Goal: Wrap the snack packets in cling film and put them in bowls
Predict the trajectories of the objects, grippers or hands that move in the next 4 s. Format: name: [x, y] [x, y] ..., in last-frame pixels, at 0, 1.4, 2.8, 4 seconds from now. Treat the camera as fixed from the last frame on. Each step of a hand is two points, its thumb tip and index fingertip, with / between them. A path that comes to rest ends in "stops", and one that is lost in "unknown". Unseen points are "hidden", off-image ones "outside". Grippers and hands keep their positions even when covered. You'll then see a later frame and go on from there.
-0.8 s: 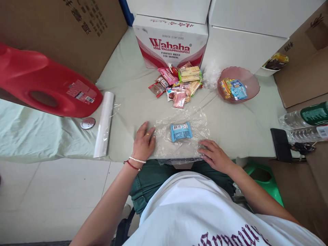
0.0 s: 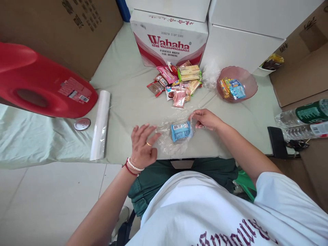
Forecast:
blue snack packet: [180, 131] [176, 131] [162, 132] [229, 77]
sheet of cling film: [177, 135] [171, 126] [163, 131] [229, 77]
left hand: [154, 147]/[162, 134] [162, 123]/[159, 125] [170, 150]/[175, 141] [157, 141]/[160, 138]
right hand: [189, 117]/[191, 119] [179, 121]/[175, 122] [162, 130]/[164, 129] [239, 69]/[238, 72]

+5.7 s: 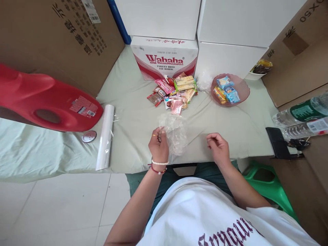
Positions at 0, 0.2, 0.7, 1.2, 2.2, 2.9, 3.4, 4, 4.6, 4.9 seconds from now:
pink snack packets: [176, 106] [176, 106] [176, 106] [176, 106] [176, 106] [176, 106] [176, 106] [176, 106] [187, 102] [183, 100]
sheet of cling film: [174, 133] [192, 130] [200, 143] [191, 136] [183, 138] [183, 137] [182, 139] [185, 137] [181, 138] [181, 138]
left hand: [168, 131]/[167, 129] [200, 152]/[197, 134] [195, 140]/[192, 140] [178, 129]/[186, 138] [168, 135]/[168, 131] [161, 132]/[158, 135] [153, 139]/[150, 131] [169, 145]/[163, 130] stops
right hand: [205, 140]/[203, 140] [194, 141]/[189, 135] [198, 136]/[194, 134] [190, 130]/[181, 129] [196, 125]/[198, 129] [201, 130]/[203, 131] [200, 130]/[201, 131] [208, 121]/[207, 122] [192, 109]/[193, 106] [180, 103]/[186, 99]

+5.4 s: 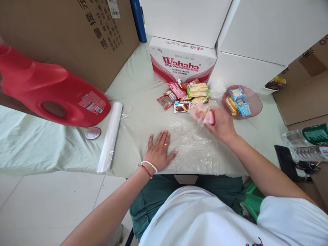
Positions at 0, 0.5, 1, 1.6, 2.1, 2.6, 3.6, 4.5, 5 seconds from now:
pink snack packets: [203, 115] [190, 149] [185, 148] [183, 141] [188, 143] [188, 143] [188, 143] [182, 141] [189, 142]
sheet of cling film: [194, 148] [194, 148] [194, 148] [194, 148] [194, 148] [191, 146] [188, 138] [175, 139] [197, 144]
right hand: [203, 120]/[205, 111] [198, 159]/[191, 145] [188, 156]/[182, 143] [186, 145]/[184, 136] [206, 177]/[202, 166] [212, 150]/[206, 150] [213, 134]/[212, 137] [183, 147]/[176, 141] [191, 162]/[183, 158]

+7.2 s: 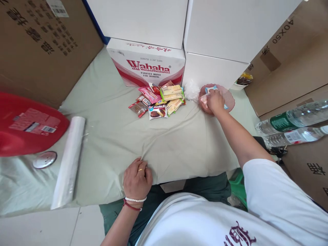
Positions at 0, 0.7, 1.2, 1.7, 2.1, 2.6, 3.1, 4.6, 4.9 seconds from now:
sheet of cling film: hidden hidden hidden [204, 93] [171, 156] [165, 155] [170, 157] [176, 152] [177, 158]
small crumpled wad of cling film: hidden hidden hidden hidden [180, 149] [192, 134] [189, 124] stops
left hand: [146, 166]/[149, 163] [104, 175]/[108, 168] [129, 166]/[132, 162] [129, 166]/[133, 162] [176, 161]/[171, 151] [158, 151]/[161, 156] unknown
right hand: [207, 93]/[207, 93] [208, 138]/[205, 136] [187, 96]/[185, 95] [204, 97]/[208, 100] [185, 153]/[189, 155] [201, 141]/[202, 142] [178, 158]/[179, 153] [197, 142]/[200, 143] [200, 139]/[203, 140]

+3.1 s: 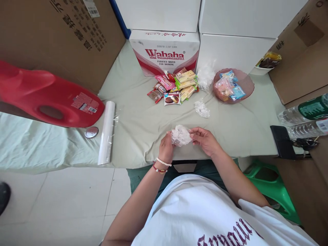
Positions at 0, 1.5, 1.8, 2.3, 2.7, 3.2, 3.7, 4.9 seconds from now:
sheet of cling film: [181, 135] [187, 133] [187, 138] [190, 140] [194, 148] [183, 142] [179, 142] [184, 141]
right hand: [189, 136]/[189, 133] [208, 124]/[210, 127] [211, 122]/[214, 125] [209, 125]/[210, 125] [209, 127]/[210, 128] [190, 134]/[189, 140] [182, 137]/[185, 141] [183, 134]/[185, 136]

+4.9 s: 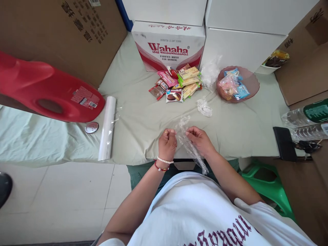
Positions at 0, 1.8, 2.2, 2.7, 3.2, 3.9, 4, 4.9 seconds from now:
sheet of cling film: [186, 140] [180, 143] [177, 138] [183, 137] [175, 133] [184, 130] [183, 131] [178, 126]
left hand: [175, 128]/[175, 135] [170, 132]/[174, 137] [164, 129]/[168, 136] [159, 125]/[163, 131] [143, 132]/[138, 129] [168, 129]/[162, 118] [168, 129]/[162, 118] [165, 131]/[165, 122]
right hand: [185, 132]/[187, 135] [175, 141]/[178, 142] [185, 133]/[187, 136] [201, 126]/[200, 127] [197, 125]/[200, 127] [193, 118]/[196, 115] [188, 118]/[191, 116] [198, 136]/[200, 130]

